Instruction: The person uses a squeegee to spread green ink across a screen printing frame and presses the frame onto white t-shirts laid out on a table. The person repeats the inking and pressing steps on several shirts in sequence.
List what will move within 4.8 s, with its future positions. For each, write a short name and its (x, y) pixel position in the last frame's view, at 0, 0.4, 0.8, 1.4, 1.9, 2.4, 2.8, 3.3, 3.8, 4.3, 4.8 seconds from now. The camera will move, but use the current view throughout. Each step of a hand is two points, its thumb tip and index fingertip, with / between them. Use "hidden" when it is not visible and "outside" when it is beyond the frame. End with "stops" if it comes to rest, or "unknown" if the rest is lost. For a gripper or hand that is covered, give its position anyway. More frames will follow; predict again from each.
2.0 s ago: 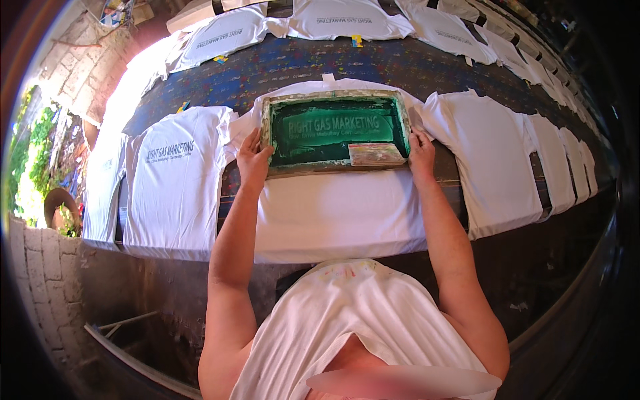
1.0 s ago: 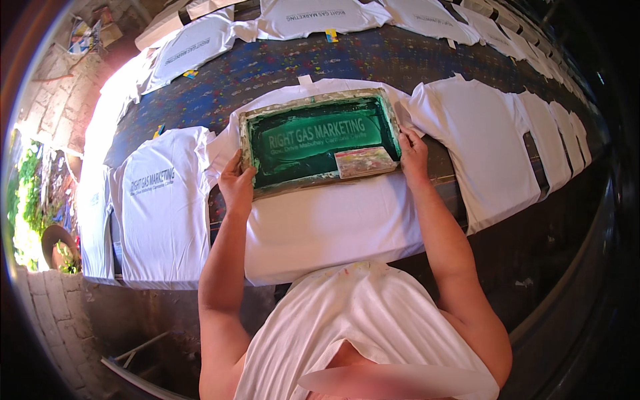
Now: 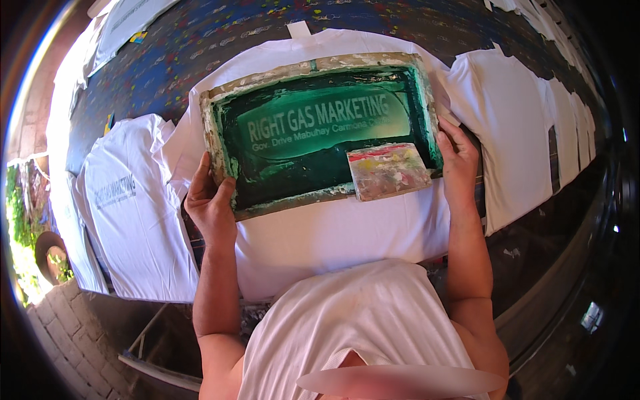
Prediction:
screen printing frame with green mesh: (322, 132) (320, 130) (319, 126) (316, 131) (322, 131) (322, 134) (321, 130) (312, 136) (302, 132) (303, 131) (314, 132)
paint-stained wooden squeegee: (388, 171) (378, 152) (290, 129) (305, 175) (345, 164) (373, 104) (384, 146) (379, 102) (273, 166) (262, 101) (265, 133)
left hand: (228, 179)/(209, 153) (232, 172)/(212, 147) (235, 165)/(218, 143) (229, 167)/(217, 148) (276, 209)/(213, 168) (272, 213)/(210, 169) (270, 210)/(209, 166) (269, 206)/(215, 165) (275, 208)/(213, 165) stops
right hand: (438, 133)/(438, 115) (407, 163)/(387, 145) (327, 124)/(293, 116) (340, 169)/(307, 165) (375, 167)/(348, 159) (405, 103)/(377, 94) (412, 154)/(392, 139) (381, 119)/(385, 96) (299, 176)/(268, 158) (284, 99)/(261, 88) (286, 104)/(262, 117)

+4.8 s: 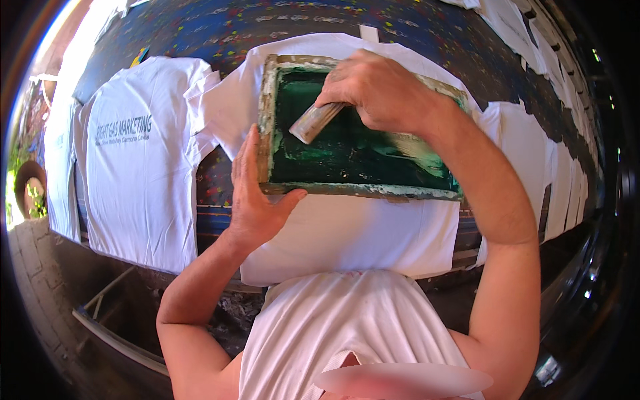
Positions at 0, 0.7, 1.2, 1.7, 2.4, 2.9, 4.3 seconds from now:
screen printing frame with green mesh: (365, 130) (364, 130) (365, 128) (363, 125) (363, 131) (349, 127) (447, 261)
paint-stained wooden squeegee: (322, 115) (427, 162) (341, 92) (336, 155) (375, 129) (424, 166) (438, 321)
left hand: (299, 194)/(252, 130) (285, 191)/(241, 128) (295, 190)/(249, 129) (300, 192)/(253, 129) (289, 195)/(235, 128) (245, 126)/(241, 118) (412, 255)/(423, 229)
right hand: (351, 96)/(324, 99) (451, 170)/(437, 159) (363, 103)/(345, 86) (366, 155)/(346, 143) (399, 110)/(379, 114) (446, 170)/(433, 163) (474, 320)/(470, 298)

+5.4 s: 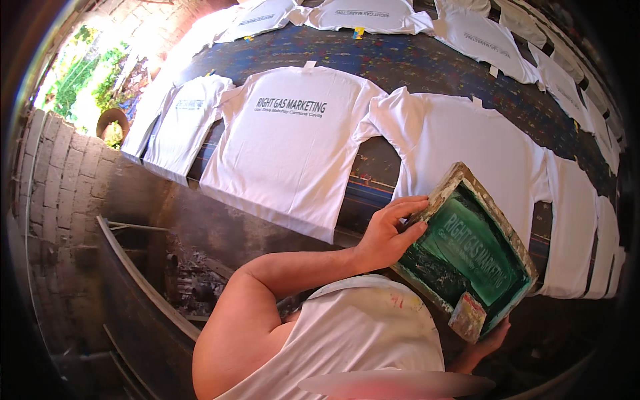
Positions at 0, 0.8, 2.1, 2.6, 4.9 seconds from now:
screen printing frame with green mesh: (466, 252) (501, 233) (500, 221) stops
paint-stained wooden squeegee: (467, 317) (518, 288) (516, 271) (516, 272) (512, 267)
left hand: (422, 227)/(426, 204) (458, 224)/(458, 199) (431, 214)/(428, 186) (432, 218)/(428, 189) (428, 211)/(423, 182)
right hand: (510, 324)/(506, 305) (549, 287)/(544, 273) (549, 261)/(548, 250) (547, 260)/(547, 250) (544, 254)/(546, 244)

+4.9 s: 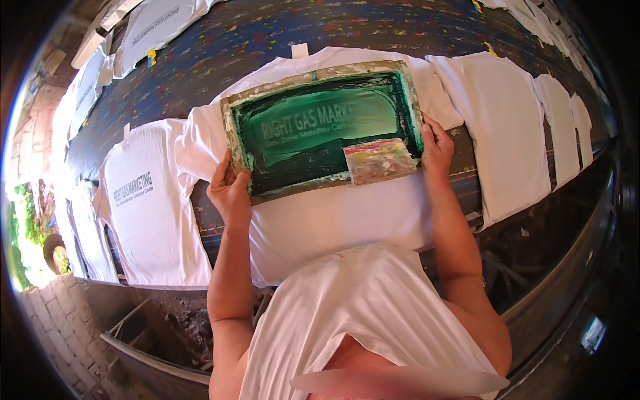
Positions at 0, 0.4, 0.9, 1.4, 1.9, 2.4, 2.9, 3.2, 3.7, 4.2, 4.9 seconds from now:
paint-stained wooden squeegee: (379, 161) (378, 159) (378, 152) (292, 118) (295, 151) (341, 93) (370, 103) (368, 114) (387, 115) (348, 96) (296, 162)
left hand: (245, 170)/(229, 150) (244, 166)/(229, 146) (248, 164)/(232, 144) (253, 158)/(241, 142) (250, 159)/(240, 142) (244, 160)/(233, 143) (237, 166)/(227, 150) (232, 170)/(222, 155) (236, 165)/(226, 149) (245, 160)/(235, 143) (245, 156)/(239, 141)
right hand: (424, 124)/(421, 113) (422, 123)/(420, 112) (394, 158)/(375, 142) (313, 118)/(291, 114) (315, 156)/(289, 148) (363, 97)/(338, 87) (395, 99)/(373, 93) (397, 115)/(371, 107) (401, 132)/(396, 115) (352, 109)/(352, 94) (317, 162)/(298, 154)

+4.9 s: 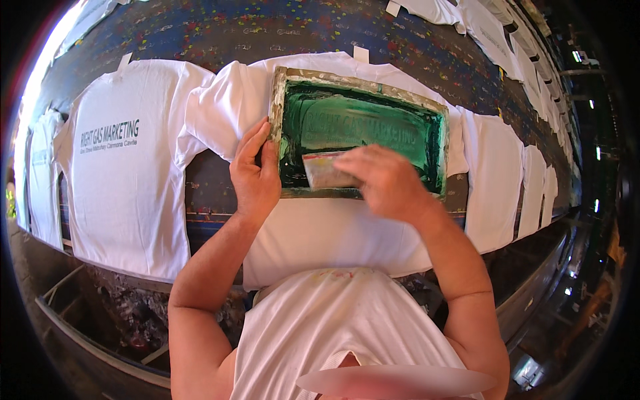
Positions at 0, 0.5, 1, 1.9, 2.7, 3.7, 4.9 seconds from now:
screen printing frame with green mesh: (360, 135) (359, 136) (361, 135) (342, 143) (360, 135) (348, 144) (407, 207)
paint-stained wooden squeegee: (338, 169) (333, 158) (334, 98) (418, 166) (336, 150) (418, 156) (430, 257)
left hand: (270, 143)/(268, 124) (266, 145)/(266, 125) (264, 143)/(262, 125) (237, 149)/(235, 131) (265, 144)/(264, 126) (244, 149)/(243, 131) (330, 208)/(322, 168)
right hand: (360, 176)/(344, 162) (354, 167)/(335, 153) (351, 106)/(336, 90) (433, 170)/(423, 165) (361, 154)/(338, 145) (436, 153)/(422, 151) (463, 242)/(459, 227)

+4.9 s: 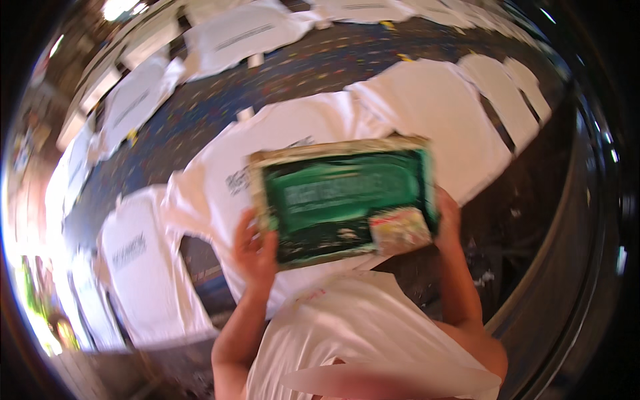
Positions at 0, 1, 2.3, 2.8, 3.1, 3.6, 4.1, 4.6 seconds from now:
screen printing frame with green mesh: (345, 200) (465, 206) (437, 129) (369, 185) (359, 174) (401, 139) (444, 123) (427, 108)
paint-stained wooden squeegee: (399, 230) (499, 238) (459, 120) (371, 147) (367, 141) (435, 141) (479, 135) (464, 118)
white t-shirt: (445, 125) (445, 125) (445, 147) (430, 134) (424, 139) stops
left hand: (273, 236)/(251, 211) (429, 235)/(403, 210) (451, 197)/(424, 199) (428, 267)/(386, 294) (407, 262)/(365, 281) (400, 208)/(371, 208) (418, 152)/(395, 141) (399, 136)/(380, 125)
right hand: (440, 194)/(430, 184) (526, 208)/(512, 202) (490, 151)/(495, 153) (488, 147)/(490, 147) (480, 138)/(484, 139) (494, 128)/(488, 124) (488, 119)/(478, 117) (472, 105)/(466, 102)

